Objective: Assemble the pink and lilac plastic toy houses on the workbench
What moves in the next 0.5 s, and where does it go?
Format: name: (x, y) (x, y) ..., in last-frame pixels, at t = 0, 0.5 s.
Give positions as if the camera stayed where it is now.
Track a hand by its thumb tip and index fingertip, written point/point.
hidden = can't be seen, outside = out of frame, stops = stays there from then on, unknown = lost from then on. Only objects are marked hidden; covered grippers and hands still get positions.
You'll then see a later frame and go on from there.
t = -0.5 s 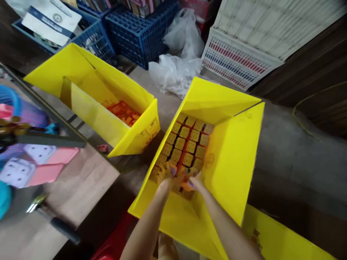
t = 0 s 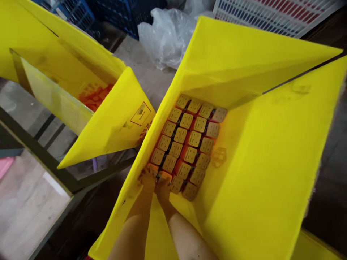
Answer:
left hand: (155, 175)/(150, 166) (96, 201)/(106, 185)

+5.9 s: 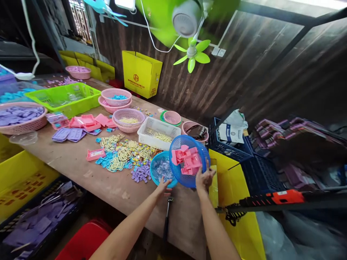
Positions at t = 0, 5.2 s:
blue plastic mesh basket: (189, 161) (294, 225)
left hand: (171, 178)/(163, 176) (300, 252)/(298, 250)

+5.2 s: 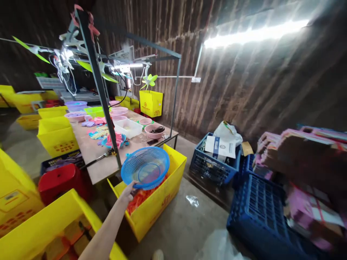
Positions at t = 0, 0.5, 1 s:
blue plastic mesh basket: (145, 168) (139, 152) (135, 142)

